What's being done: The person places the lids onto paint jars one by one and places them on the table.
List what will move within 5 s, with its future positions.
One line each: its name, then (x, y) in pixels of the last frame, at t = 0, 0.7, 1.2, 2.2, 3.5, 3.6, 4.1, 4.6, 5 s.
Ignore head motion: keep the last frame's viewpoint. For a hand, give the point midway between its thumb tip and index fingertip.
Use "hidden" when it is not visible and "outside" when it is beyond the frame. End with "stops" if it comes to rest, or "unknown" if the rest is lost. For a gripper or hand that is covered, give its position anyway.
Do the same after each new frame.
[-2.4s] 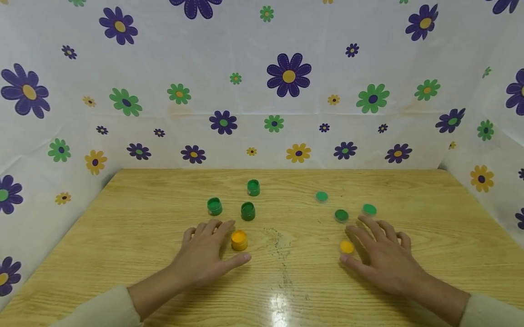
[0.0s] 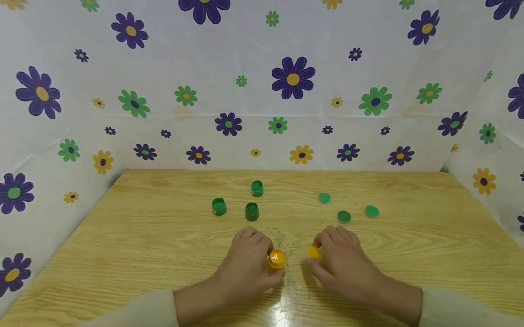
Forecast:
yellow paint jar: (277, 261) (285, 245) stops
yellow jar lid: (314, 253) (304, 239) stops
left hand: (268, 258) (275, 242) stops
right hand: (300, 248) (291, 235) stops

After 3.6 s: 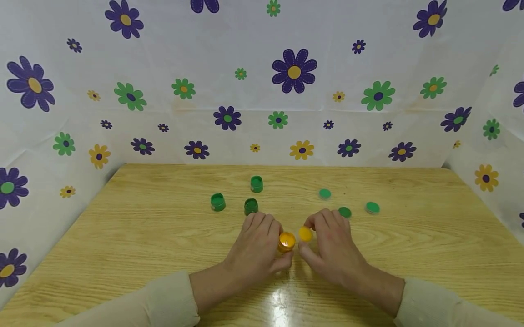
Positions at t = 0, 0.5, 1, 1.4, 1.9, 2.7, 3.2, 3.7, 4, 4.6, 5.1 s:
yellow paint jar: (287, 243) (287, 242) (288, 242) (288, 243) (290, 247) (293, 251) hidden hidden hidden hidden hidden
yellow jar lid: (305, 234) (305, 234) (306, 233) (304, 234) (303, 236) (296, 247) stops
left hand: (275, 238) (277, 237) (277, 237) (278, 239) (278, 242) (279, 245) (280, 251) (280, 252) (280, 246) (279, 250) (280, 251)
right hand: (295, 230) (295, 230) (295, 230) (293, 231) (291, 233) (284, 243) (282, 246) (283, 248) (282, 243) (285, 248) (281, 243)

